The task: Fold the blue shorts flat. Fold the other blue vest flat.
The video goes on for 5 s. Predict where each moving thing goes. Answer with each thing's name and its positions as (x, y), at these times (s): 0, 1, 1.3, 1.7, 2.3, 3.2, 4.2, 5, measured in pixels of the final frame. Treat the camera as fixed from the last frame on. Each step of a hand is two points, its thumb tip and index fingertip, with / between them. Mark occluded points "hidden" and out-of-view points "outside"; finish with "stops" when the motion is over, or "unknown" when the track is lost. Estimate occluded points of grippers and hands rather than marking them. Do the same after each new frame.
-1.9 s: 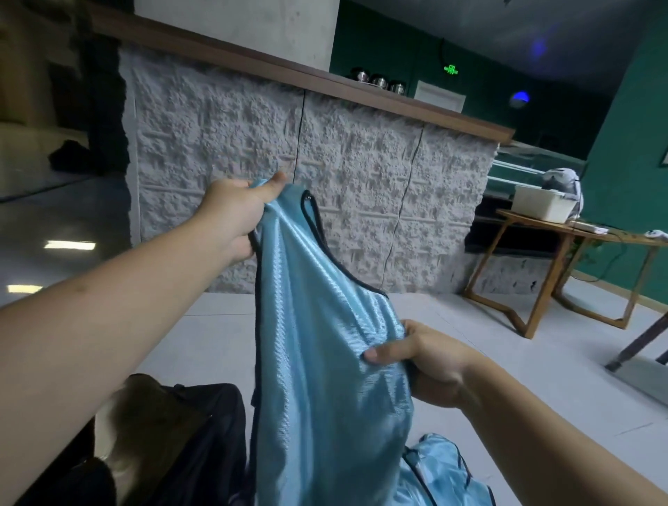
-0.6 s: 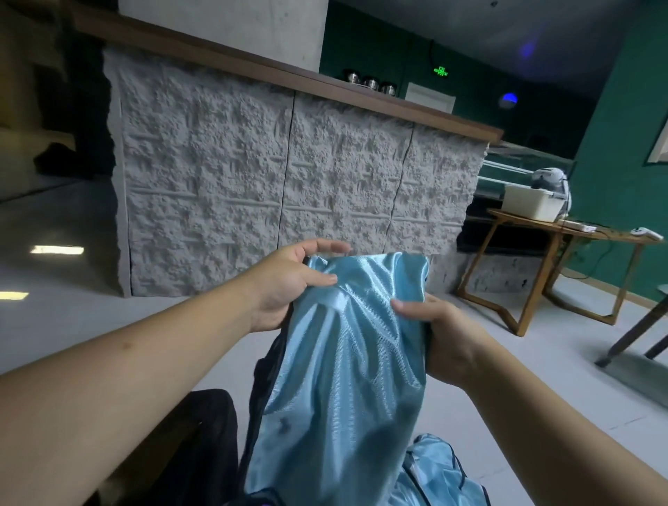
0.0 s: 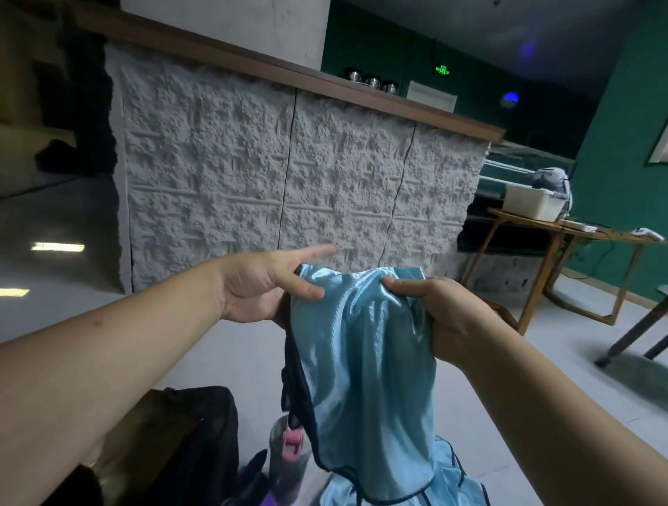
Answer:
light blue vest with black trim: (363, 376) (346, 357) (343, 364) (343, 384) (349, 395) hidden outside outside
light blue vest with black trim: (438, 488) (438, 488) (438, 488) (438, 488) (438, 488) (438, 488) (438, 488) outside
left hand: (326, 305)/(343, 258) (317, 273)/(329, 266) (318, 266)/(328, 259) (314, 305)/(323, 276) (303, 305)/(306, 307) outside outside outside
right hand: (378, 289)/(370, 297) (392, 294)/(400, 304) (397, 283)/(391, 268) (403, 326)/(393, 306) (395, 314)/(398, 320) outside outside outside

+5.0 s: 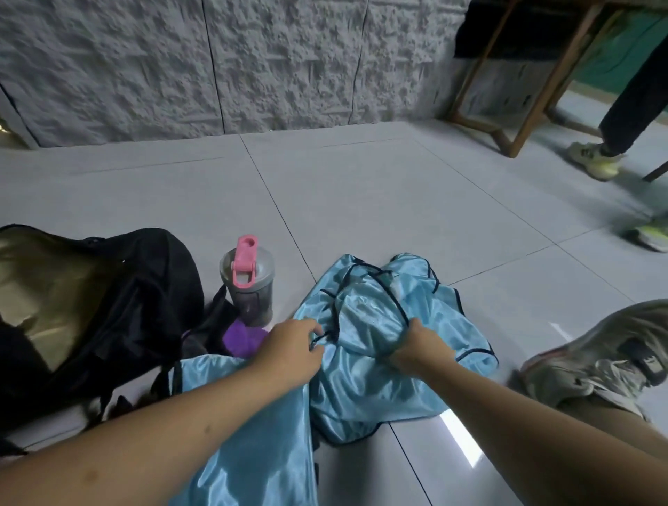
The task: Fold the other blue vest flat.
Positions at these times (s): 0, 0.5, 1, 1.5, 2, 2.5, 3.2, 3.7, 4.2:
light blue vest with black trim: (371, 349) (361, 353) (271, 376) (278, 378) (250, 398) hidden (157, 429) (58, 473) hidden
left hand: (319, 344)/(322, 334) (354, 319)/(356, 300) (274, 312)/(267, 303) (241, 345)/(250, 328) (235, 370)/(246, 361) (309, 298)/(310, 306) (259, 469)/(264, 438) (225, 475)/(233, 449) (202, 306)/(174, 340)
right hand: (389, 358)/(408, 340) (317, 249)/(323, 290) (386, 364)/(361, 351) (383, 352)/(383, 340) (389, 283)/(385, 273) (287, 353)/(267, 357) (342, 306)/(364, 279) (301, 338)/(320, 328) (330, 372)/(330, 376)

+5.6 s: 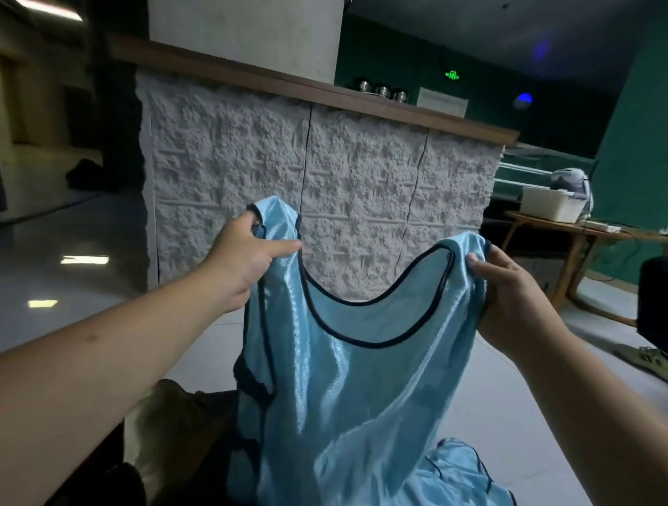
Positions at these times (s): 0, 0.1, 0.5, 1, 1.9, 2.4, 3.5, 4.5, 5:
light blue vest with black trim: (350, 391) (352, 389) (369, 389) (380, 386) (371, 407) (381, 383) (320, 373) (311, 382) (321, 386)
left hand: (300, 245)/(291, 226) (293, 238)/(291, 232) (266, 237)/(270, 241) (264, 248)/(266, 238) (330, 263)/(354, 207) (390, 276)/(404, 258) (356, 213)/(347, 216) (314, 202)/(307, 204) (311, 206)/(299, 222)
right hand: (463, 260)/(454, 243) (468, 262)/(458, 245) (514, 244)/(493, 246) (513, 252)/(510, 226) (458, 270)/(442, 220) (390, 289)/(373, 249) (356, 308)/(355, 300) (363, 340)/(398, 336) (381, 343)/(367, 344)

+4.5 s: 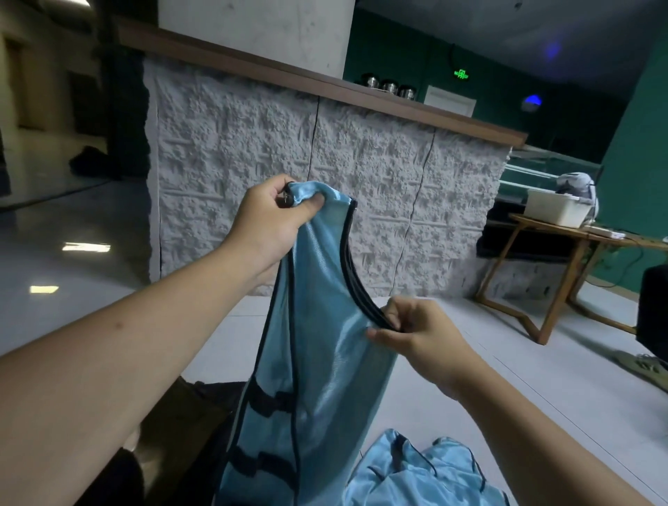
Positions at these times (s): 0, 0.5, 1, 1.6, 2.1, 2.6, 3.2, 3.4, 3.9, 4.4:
light blue vest with black trim: (313, 376) (323, 380) (354, 388) (377, 397) (346, 404) (358, 380) (371, 385) (360, 392) (350, 410) (326, 476)
left hand: (322, 198)/(316, 199) (319, 201)/(306, 216) (291, 217)/(304, 242) (367, 337)/(375, 330) (322, 335)/(327, 341) (355, 306)/(329, 261) (335, 293)/(342, 277) (355, 293)/(345, 302) (330, 337)/(312, 330) (292, 410)/(293, 393)
right hand: (366, 336)/(402, 334) (384, 340)/(369, 341) (394, 302)/(386, 314) (441, 281)/(404, 300) (391, 324)/(390, 326) (411, 302)/(406, 296) (405, 309)/(425, 288) (405, 323)/(413, 288) (412, 357)/(440, 362) (395, 429)/(408, 430)

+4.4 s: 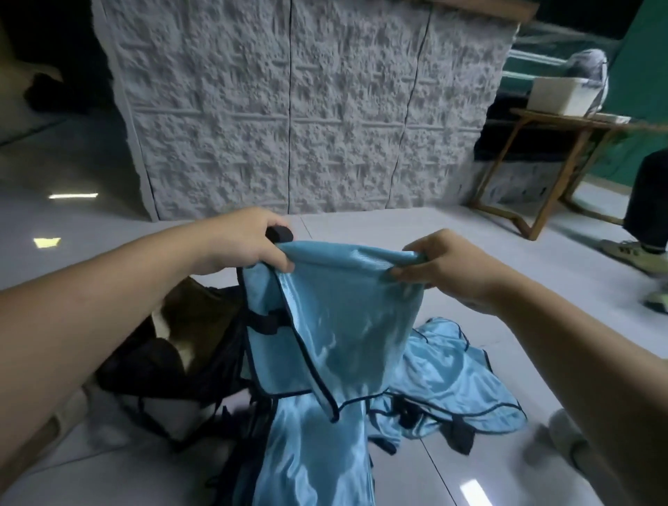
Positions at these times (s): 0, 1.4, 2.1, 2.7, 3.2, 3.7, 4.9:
light blue vest with black trim: (329, 321) (308, 465) (315, 439) stops
light blue vest with black trim: (444, 386) (444, 386) (444, 386) (444, 386) (420, 390) (425, 437) (423, 415)
left hand: (294, 272)/(293, 259) (281, 471)/(267, 461) (308, 449)/(298, 420) (337, 412)/(333, 410) (383, 392)/(387, 369) (378, 418)/(380, 415) (378, 299)/(383, 299)
right hand: (384, 276)/(396, 279) (326, 441)/(329, 398) (304, 460)/(314, 417) (351, 407)/(347, 395) (426, 406)/(426, 387) (428, 438)/(425, 444) (433, 351)/(443, 363)

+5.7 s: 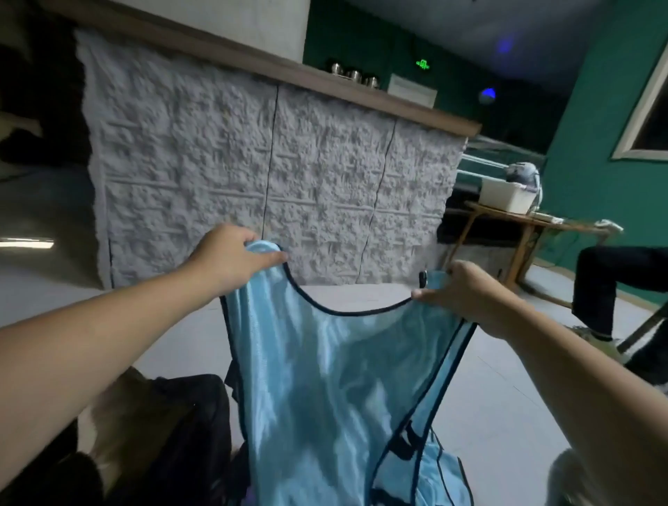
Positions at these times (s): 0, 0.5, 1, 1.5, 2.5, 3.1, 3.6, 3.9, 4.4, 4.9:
light blue vest with black trim: (339, 391) (312, 389) (310, 404) (302, 406) (309, 378) (291, 373) (283, 379) (288, 369) (338, 345) (325, 339)
left hand: (287, 255)/(241, 260) (233, 280)/(223, 283) (293, 303)/(290, 294) (310, 310)/(301, 288) (305, 262)/(315, 236) (284, 237)/(289, 214) (270, 247)/(284, 222) (267, 232)/(277, 221) (268, 187)/(280, 173) (284, 188)/(285, 169)
right hand: (400, 296)/(437, 294) (407, 315)/(420, 316) (366, 312)/(355, 309) (333, 316)/(333, 310) (357, 330)/(339, 324) (326, 361)/(324, 331) (318, 390)/(328, 374) (334, 356)/(354, 349) (376, 304)/(372, 267) (374, 333)/(351, 304)

